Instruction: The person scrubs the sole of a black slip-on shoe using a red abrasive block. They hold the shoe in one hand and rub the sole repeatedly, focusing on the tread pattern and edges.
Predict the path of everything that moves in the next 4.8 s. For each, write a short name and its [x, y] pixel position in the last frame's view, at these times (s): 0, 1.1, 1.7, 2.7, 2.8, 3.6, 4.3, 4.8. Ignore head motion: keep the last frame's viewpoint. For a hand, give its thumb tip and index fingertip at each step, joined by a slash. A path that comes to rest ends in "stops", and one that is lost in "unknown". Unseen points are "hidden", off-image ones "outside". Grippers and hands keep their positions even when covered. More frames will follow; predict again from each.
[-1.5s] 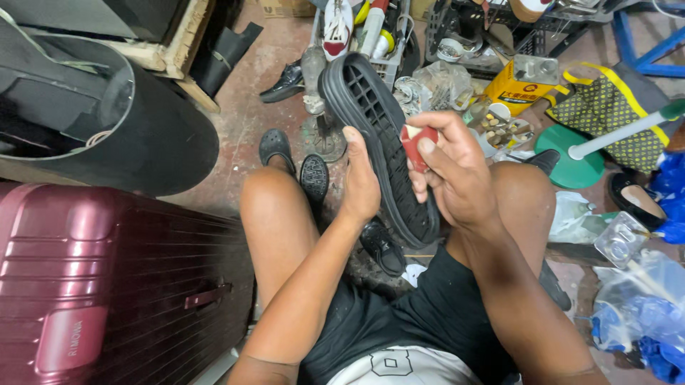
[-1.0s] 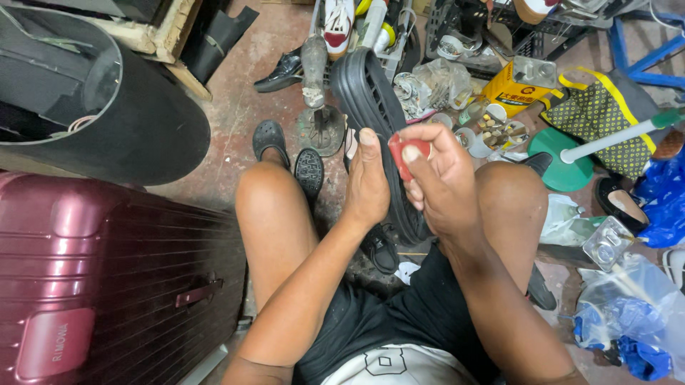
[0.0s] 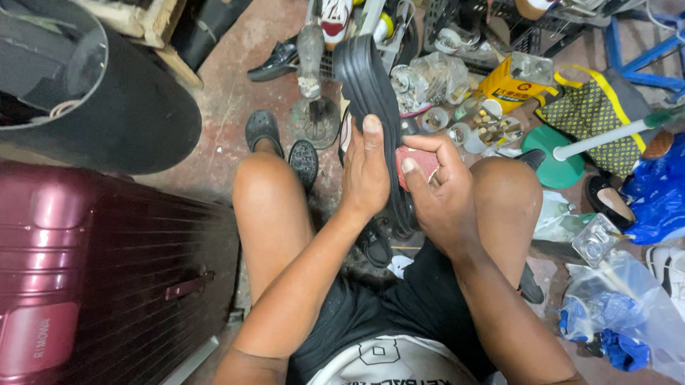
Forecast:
black rubber shoe sole: [379, 130] [385, 138] [388, 162] [391, 161] [391, 163] [379, 155] [385, 156] [379, 164]
folded red sandpaper: [417, 166] [424, 133] [406, 133] [414, 167] [417, 142] [409, 152] [410, 159] [497, 148]
left hand: [368, 120]/[366, 102] [373, 133]/[362, 107] [358, 120]/[405, 149] [373, 130]/[415, 165] [373, 129]/[418, 163] [369, 126]/[410, 167] [372, 122]/[423, 157] [393, 141]/[386, 132]
right hand: [405, 159]/[406, 138] [420, 140]/[432, 112] [403, 137]/[407, 114] [407, 166]/[413, 146] [413, 151]/[420, 131] [402, 150]/[407, 131] [407, 162]/[410, 143] [497, 152]/[503, 131]

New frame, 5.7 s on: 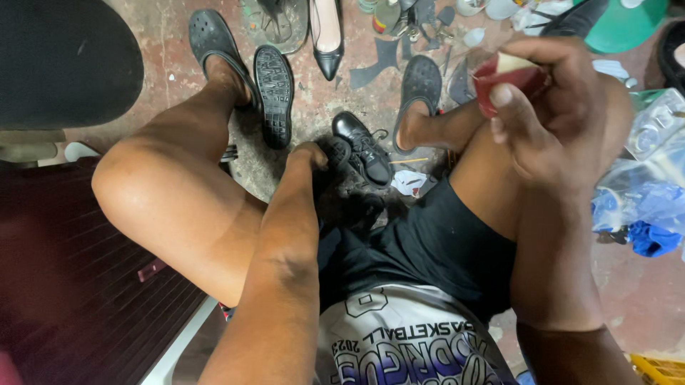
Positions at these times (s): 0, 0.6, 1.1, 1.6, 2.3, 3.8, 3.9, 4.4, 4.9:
black rubber shoe sole: [274, 96] [257, 129] [304, 109] [303, 34] [423, 19] [445, 15] [434, 22] [411, 19] [409, 12]
folded red sandpaper: [507, 82] [443, 131] [459, 96] [438, 72] [479, 138] [475, 43] [465, 60] [434, 110] [441, 81]
left hand: [323, 159]/[316, 154] [313, 121]/[300, 116] [313, 124]/[298, 118] [318, 46]/[316, 35] [405, 67]/[418, 1] [425, 50]/outside [416, 41]/outside [383, 37]/[417, 11] [383, 55]/[405, 25]
right hand: [500, 88]/[519, 61] [435, 145]/[427, 115] [448, 110]/[453, 77] [422, 76]/[430, 62] [465, 126]/[471, 110] [450, 56]/[459, 35] [445, 58]/[450, 45] [425, 100]/[431, 88] [424, 52]/[438, 45]

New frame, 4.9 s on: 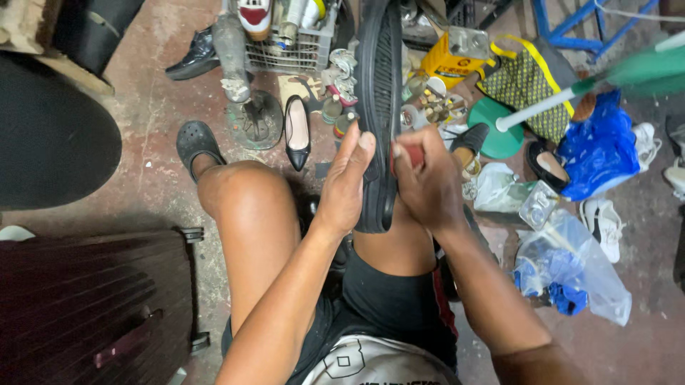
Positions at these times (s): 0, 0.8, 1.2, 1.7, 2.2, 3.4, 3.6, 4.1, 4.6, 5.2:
black rubber shoe sole: [379, 112] [375, 160] [377, 158] [379, 161] [381, 158] [373, 156] [374, 159] [368, 150] [372, 152] [373, 157]
folded red sandpaper: [408, 156] [408, 159] [405, 162] [406, 185] [408, 172] [401, 203] [409, 190] [402, 211] [399, 98] [406, 111]
left hand: [364, 140]/[375, 120] [363, 132]/[390, 132] [361, 135]/[388, 141] [371, 135]/[375, 112] [372, 138]/[378, 114] [366, 134]/[384, 126] [367, 137]/[385, 125] [356, 128]/[386, 143] [355, 128]/[381, 120] [358, 127]/[379, 117]
right hand: [394, 138]/[403, 133] [396, 144]/[402, 143] [387, 148]/[394, 145] [399, 172]/[400, 174] [399, 165]/[399, 161] [392, 198]/[390, 193] [402, 187]/[400, 184] [389, 206]/[392, 198] [388, 89]/[394, 84] [393, 104]/[399, 101]

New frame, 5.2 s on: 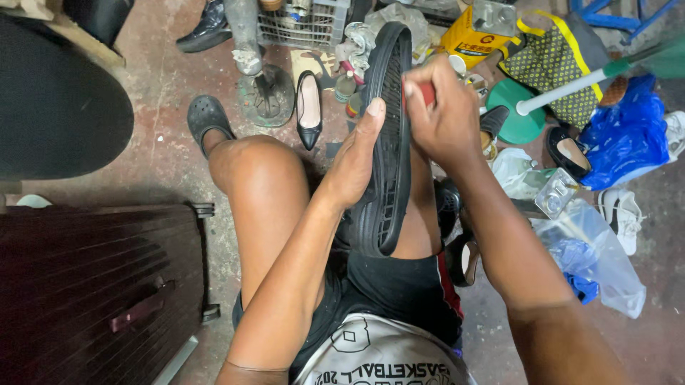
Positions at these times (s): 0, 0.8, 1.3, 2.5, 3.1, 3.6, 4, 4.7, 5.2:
black rubber shoe sole: [385, 141] [382, 136] [400, 108] [406, 82] [401, 92] [398, 90] [404, 88] [391, 86] [400, 82]
folded red sandpaper: [421, 93] [426, 157] [426, 186] [430, 162] [436, 142] [428, 140] [441, 112] [453, 181] [455, 143]
left hand: [370, 109]/[393, 100] [372, 113]/[398, 107] [378, 77]/[413, 95] [423, 87]/[408, 57] [413, 97]/[408, 72] [410, 96]/[401, 67] [410, 97]/[401, 68] [397, 93]/[391, 54] [413, 108]/[419, 84]
right hand: [408, 85]/[414, 82] [416, 156]/[414, 149] [419, 156]/[422, 144] [418, 150]/[422, 136] [423, 144]/[427, 130] [417, 141]/[418, 133] [429, 117]/[431, 111] [445, 175]/[447, 161] [438, 154]/[456, 127]

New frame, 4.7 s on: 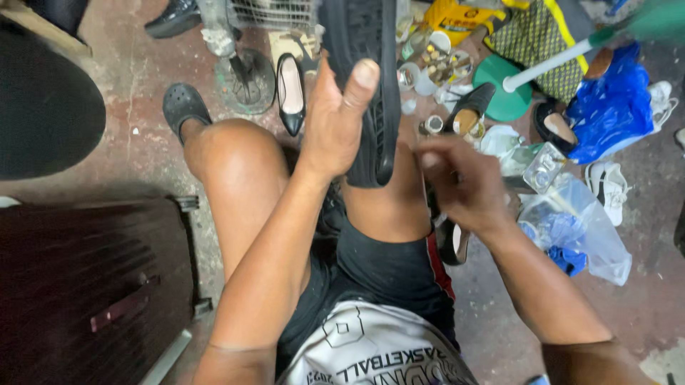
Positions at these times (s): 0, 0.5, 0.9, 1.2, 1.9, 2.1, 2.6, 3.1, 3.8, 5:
black rubber shoe sole: [366, 59] [376, 54] [385, 64] [389, 67] [397, 66] [385, 64] [364, 29] [344, 33] [394, 52] [258, 213]
folded red sandpaper: [433, 163] [435, 123] [405, 124] [411, 130] [409, 155] [407, 126] [446, 150] [479, 170] hidden [324, 152]
left hand: [371, 66]/[366, 24] [390, 83]/[397, 58] [394, 64]/[387, 29] [399, 65]/[390, 29] [405, 71]/[389, 33] [397, 76]/[391, 41] [394, 84]/[403, 59] [376, 75]/[411, 78] [432, 143]/[424, 100] [311, 202]/[273, 128]
right hand: [425, 157]/[427, 142] [418, 135]/[436, 106] [413, 134]/[409, 115] [413, 135]/[418, 123] [407, 158]/[409, 151] [411, 140]/[412, 128] [404, 170]/[401, 155] [473, 168]/[463, 161] [431, 163]/[433, 152] [345, 163]/[326, 148]

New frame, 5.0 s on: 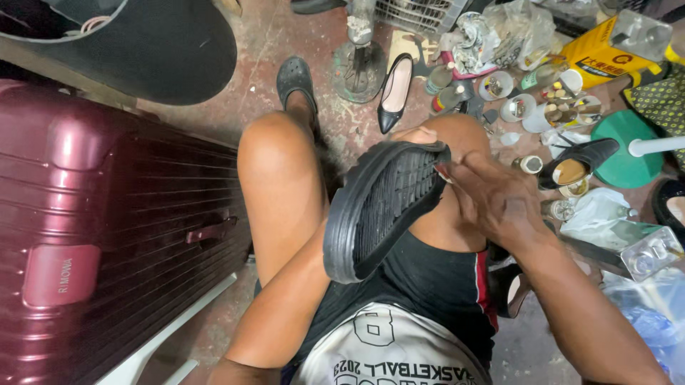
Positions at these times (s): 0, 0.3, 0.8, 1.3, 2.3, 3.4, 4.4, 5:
black rubber shoe sole: [385, 205] [391, 172] [384, 179] [379, 181] [397, 220] [407, 228] [202, 190] [167, 203]
folded red sandpaper: [443, 171] [476, 150] [478, 165] [465, 174] [458, 170] [496, 207] [363, 154] [361, 178]
left hand: [438, 214]/[430, 138] [424, 207]/[409, 135] [411, 207]/[395, 141] [410, 204]/[391, 140] [426, 193]/[430, 146] [419, 182]/[424, 146] [310, 240]/[270, 150] [302, 238]/[236, 145]
right hand: [459, 189]/[448, 169] [471, 156]/[475, 146] [471, 169]/[476, 154] [454, 179]/[451, 167] [454, 176]/[453, 166] [486, 214]/[481, 206] [360, 158]/[351, 146] [354, 192]/[353, 161]

